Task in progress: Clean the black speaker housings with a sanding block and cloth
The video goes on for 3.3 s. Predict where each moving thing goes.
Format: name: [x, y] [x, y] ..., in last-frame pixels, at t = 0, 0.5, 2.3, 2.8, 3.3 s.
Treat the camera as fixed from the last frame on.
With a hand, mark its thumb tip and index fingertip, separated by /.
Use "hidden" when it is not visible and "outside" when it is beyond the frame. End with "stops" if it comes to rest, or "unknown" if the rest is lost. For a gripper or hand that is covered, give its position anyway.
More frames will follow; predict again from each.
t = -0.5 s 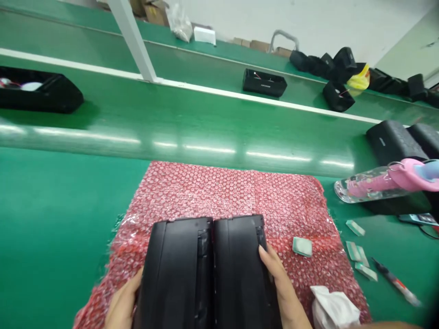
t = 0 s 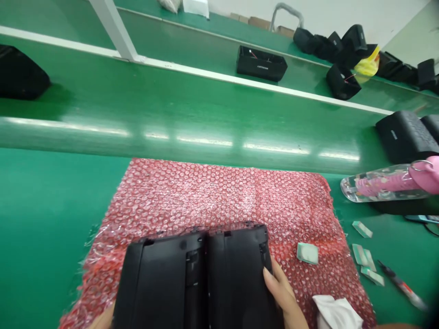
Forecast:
black speaker housing: [242, 285] outside outside outside outside
right hand: [252, 290]/[263, 238] outside/[264, 270] outside/[265, 264] outside/[264, 262] outside/[215, 300]

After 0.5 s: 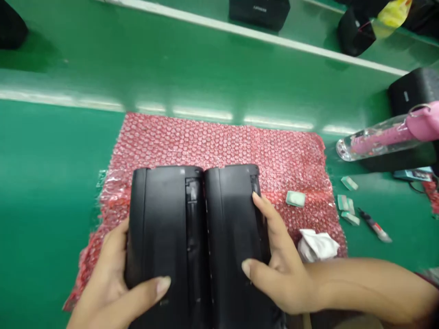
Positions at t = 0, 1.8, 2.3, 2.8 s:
black speaker housing: [167, 251] hidden hidden [166, 269]
black speaker housing: [239, 249] [245, 260] stops
right hand: [247, 260]/[252, 200] [249, 262]/[253, 195] [249, 260]/[252, 195] [207, 274]/[209, 213]

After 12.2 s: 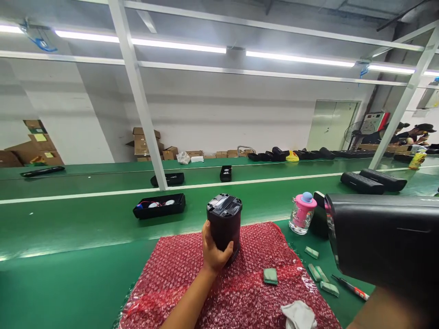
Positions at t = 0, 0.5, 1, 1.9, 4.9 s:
black speaker housing: [225, 228] [214, 224] stops
black speaker housing: hidden hidden [236, 262] [245, 263] [246, 258]
left hand: [230, 239]/[208, 223] [220, 235]/[193, 218] unknown

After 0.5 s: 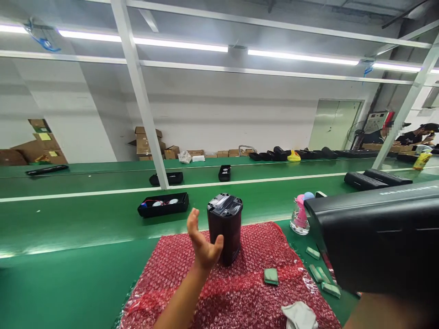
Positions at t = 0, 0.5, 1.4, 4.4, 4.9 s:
black speaker housing: hidden [236, 262] [245, 263] [247, 258] [245, 259]

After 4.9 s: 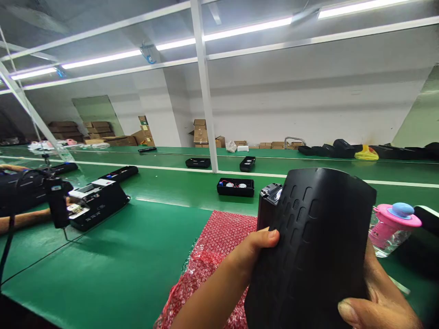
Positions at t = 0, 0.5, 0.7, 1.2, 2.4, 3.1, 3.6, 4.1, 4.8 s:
left hand: [276, 237]/[303, 238] [277, 234]/[307, 242] [278, 235]/[308, 245] [281, 233]/[308, 248] [281, 236]/[304, 242] unknown

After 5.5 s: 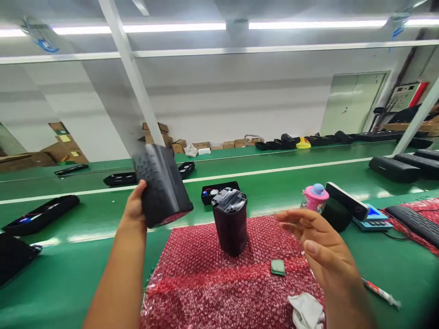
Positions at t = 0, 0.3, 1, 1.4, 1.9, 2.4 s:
black speaker housing: [231, 222] [231, 222] [231, 222] [231, 222] [240, 228] [248, 252]
black speaker housing: [188, 204] [180, 198] [188, 197] [196, 204] stops
right hand: [305, 240]/[290, 215] [276, 226]/[271, 214] [259, 222]/[257, 215] [245, 234]/[244, 221] [248, 227]/[247, 205] [250, 230]/[260, 202]

